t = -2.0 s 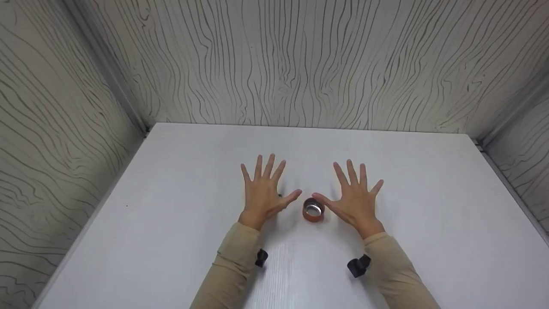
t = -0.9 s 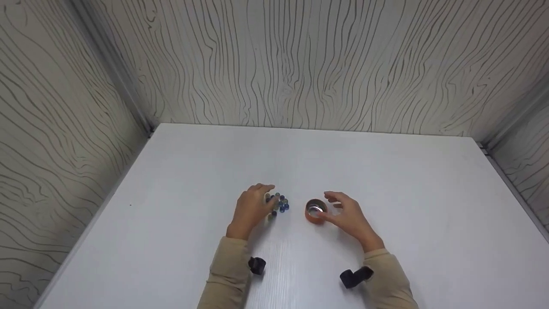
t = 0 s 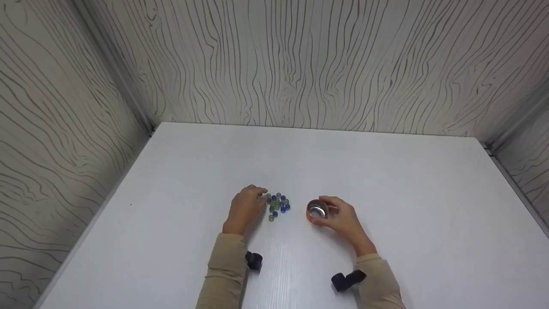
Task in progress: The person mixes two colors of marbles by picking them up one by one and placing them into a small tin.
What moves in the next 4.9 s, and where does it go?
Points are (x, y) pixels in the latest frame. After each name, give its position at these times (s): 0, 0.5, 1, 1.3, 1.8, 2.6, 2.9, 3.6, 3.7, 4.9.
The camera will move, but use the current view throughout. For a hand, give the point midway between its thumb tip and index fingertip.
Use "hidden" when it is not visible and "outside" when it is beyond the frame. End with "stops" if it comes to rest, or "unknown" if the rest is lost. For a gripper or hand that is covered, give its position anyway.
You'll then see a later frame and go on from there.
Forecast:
pale green glass marble: (268, 196) (268, 196) (266, 194) (267, 194) (267, 195) (268, 194) (271, 195) (281, 195) (284, 196) (304, 205)
left hand: (273, 203) (275, 201) (275, 201) (275, 202) (275, 201) (276, 201) (278, 202) (288, 203) (291, 205) (309, 212)

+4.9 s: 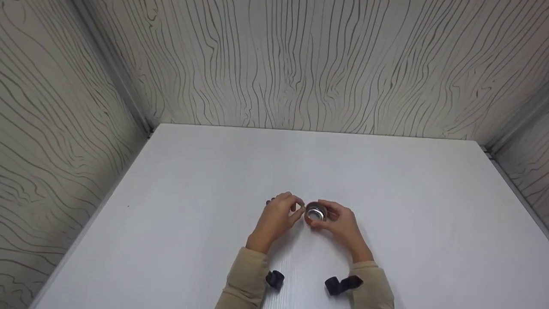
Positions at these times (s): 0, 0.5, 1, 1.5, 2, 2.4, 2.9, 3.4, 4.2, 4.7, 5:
pale green glass marble: (304, 208) (306, 210) (307, 211) (308, 212) (312, 218) stops
left hand: (309, 215) (311, 217) (313, 219) (314, 220) (309, 214) (296, 202) (284, 204) (275, 205) stops

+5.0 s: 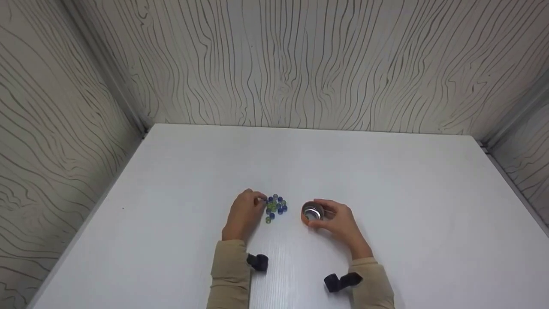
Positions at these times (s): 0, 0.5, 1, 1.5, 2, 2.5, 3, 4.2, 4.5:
blue glass marble: (266, 202) (265, 202) (267, 200) (271, 199) (278, 200) (283, 203) (291, 204) (304, 210) (304, 210)
left hand: (272, 208) (271, 208) (273, 207) (278, 207) (284, 210) (289, 211) (297, 212) (309, 217) (310, 218)

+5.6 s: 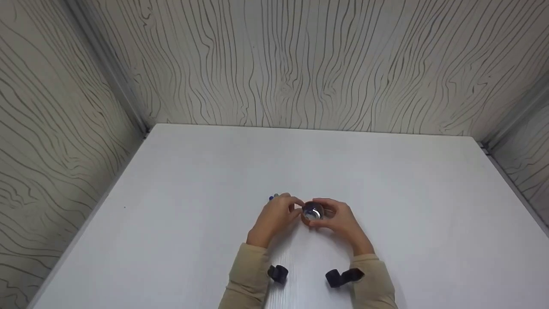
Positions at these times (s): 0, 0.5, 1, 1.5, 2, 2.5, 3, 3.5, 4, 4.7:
left hand: (308, 216) (303, 213) (293, 211) (286, 211) (276, 212) (276, 216) (276, 216) (275, 217) (275, 219) (276, 224)

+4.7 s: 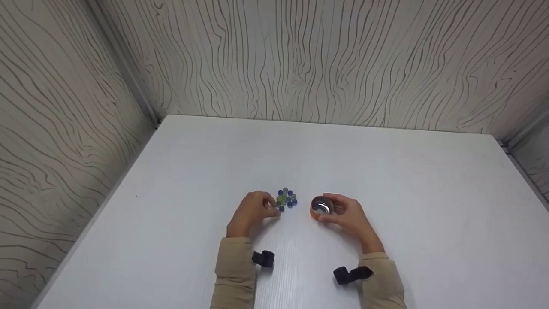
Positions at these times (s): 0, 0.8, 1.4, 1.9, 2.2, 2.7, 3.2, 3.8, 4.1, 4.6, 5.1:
yellow-green glass marble: (278, 212) (278, 212) (277, 211) (278, 212) (279, 211) (283, 207) (289, 204) (302, 204) (304, 205) (307, 206) (309, 207)
left hand: (284, 218) (284, 221) (282, 221) (283, 220) (284, 220) (289, 217) (295, 214) (308, 214) (310, 214) (312, 215) (314, 216)

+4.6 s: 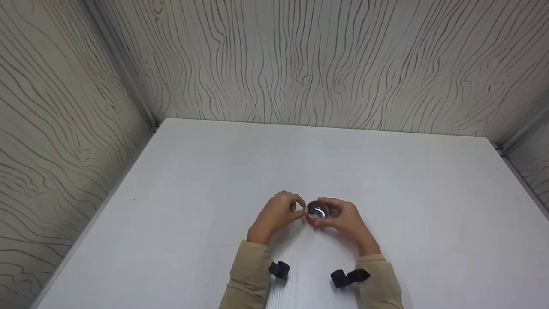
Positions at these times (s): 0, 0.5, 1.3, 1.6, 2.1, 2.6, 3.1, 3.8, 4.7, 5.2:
yellow-green glass marble: (305, 209) (308, 210) (310, 210) (311, 210) (322, 215) stops
left hand: (311, 218) (313, 218) (316, 217) (316, 218) (309, 212) (307, 205) (301, 203) (293, 210) (287, 220) (286, 220)

